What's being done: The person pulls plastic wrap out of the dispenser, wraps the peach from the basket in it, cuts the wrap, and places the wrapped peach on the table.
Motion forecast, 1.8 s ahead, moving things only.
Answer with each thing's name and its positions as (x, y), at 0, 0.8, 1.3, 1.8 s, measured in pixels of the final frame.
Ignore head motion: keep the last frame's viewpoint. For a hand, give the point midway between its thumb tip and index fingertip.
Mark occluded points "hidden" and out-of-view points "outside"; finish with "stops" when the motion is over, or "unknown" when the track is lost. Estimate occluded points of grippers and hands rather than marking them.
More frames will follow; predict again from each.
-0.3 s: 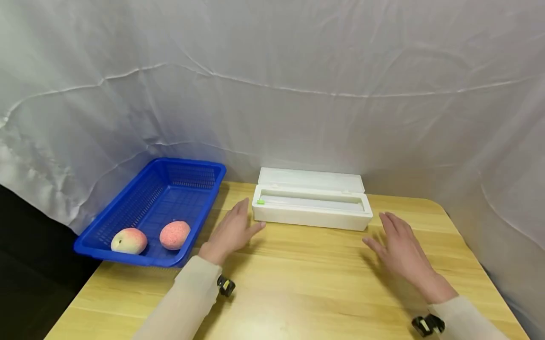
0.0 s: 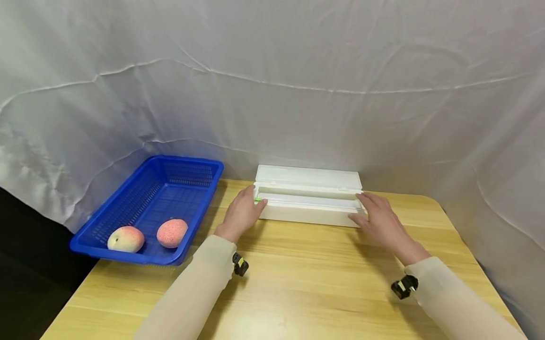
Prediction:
left hand: (261, 192) (280, 201) (279, 192) (275, 187)

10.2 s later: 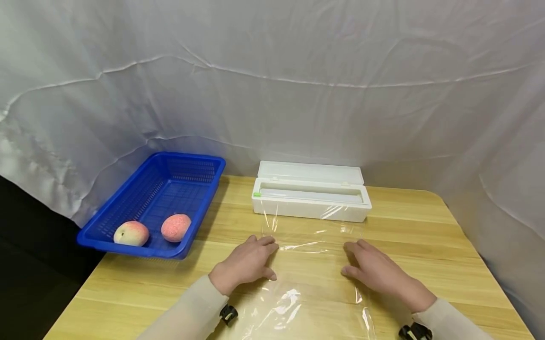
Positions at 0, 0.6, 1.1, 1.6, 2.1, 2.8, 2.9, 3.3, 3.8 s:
left hand: (279, 263) (278, 241) (278, 243) (272, 237) (217, 198) (181, 226) (180, 227) (176, 228) unknown
right hand: (345, 257) (340, 239) (339, 243) (337, 249) (331, 243) (330, 251) stops

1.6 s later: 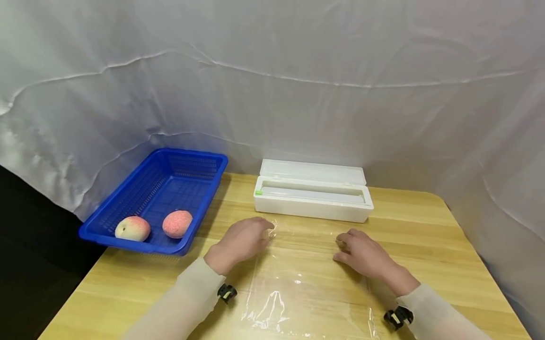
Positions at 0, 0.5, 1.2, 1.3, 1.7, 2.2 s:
left hand: (273, 235) (220, 196) (183, 223) (182, 224) (178, 225) unknown

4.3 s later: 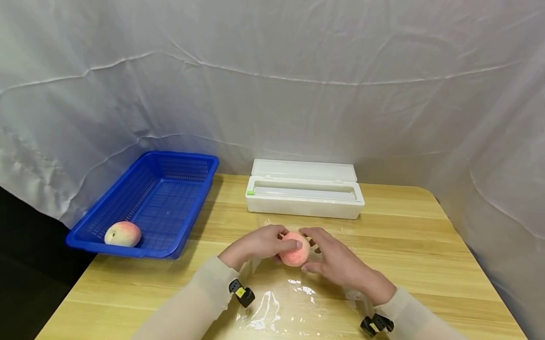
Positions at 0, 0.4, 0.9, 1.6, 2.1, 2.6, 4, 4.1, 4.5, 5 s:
pink peach: (294, 249) (298, 252) (293, 263) (303, 289) (307, 288) (311, 298) (304, 295) stops
left hand: (297, 245) (298, 247) (299, 260) (309, 284) (311, 289) (311, 298) (271, 325) (267, 331) (265, 325) (266, 317)
right hand: (302, 248) (302, 252) (320, 246) (323, 251) (324, 252) (324, 254) (339, 304) (340, 317) (346, 331) (337, 329)

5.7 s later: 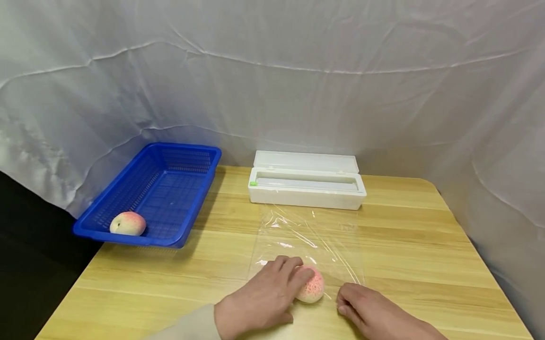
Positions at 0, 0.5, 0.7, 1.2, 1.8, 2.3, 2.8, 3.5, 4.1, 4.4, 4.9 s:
pink peach: (308, 284) (309, 285) (305, 278) (305, 269) (304, 265) (302, 262) (303, 257) (303, 253) (304, 250) (305, 246) (303, 240)
clear plastic wrap sheet: (308, 256) (308, 255) (309, 248) (308, 243) (308, 239) (308, 236) (306, 234) (306, 230) (306, 229) (306, 227) (305, 224)
left hand: (301, 293) (309, 283) (309, 276) (306, 264) (304, 260) (303, 253) (282, 245) (281, 233) (307, 248) (306, 244) (304, 234)
right hand: (340, 310) (343, 306) (344, 298) (339, 272) (348, 245) (305, 268) (304, 257) (305, 254) (304, 249) (308, 245) (310, 236)

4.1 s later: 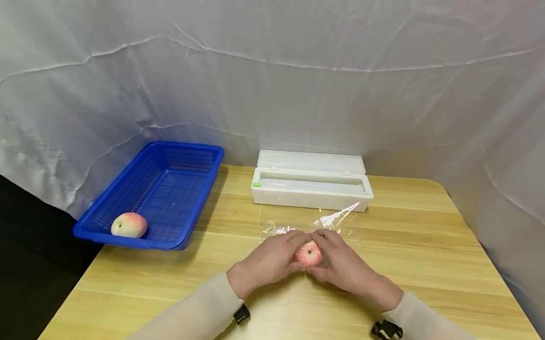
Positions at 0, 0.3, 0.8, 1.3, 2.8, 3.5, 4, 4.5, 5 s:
pink peach: (309, 253) (310, 249) (308, 243) (307, 239) (306, 226) (310, 223) (310, 218) (308, 212) (309, 212)
clear plastic wrap sheet: (311, 231) (311, 230) (310, 227) (308, 224) (298, 223) (309, 221) (309, 216) (308, 211) (309, 211)
left hand: (312, 252) (311, 248) (309, 237) (308, 232) (270, 209) (312, 229) (311, 220) (310, 211) (309, 214)
right hand: (309, 253) (313, 249) (315, 239) (313, 234) (308, 225) (307, 223) (310, 218) (311, 216) (310, 212)

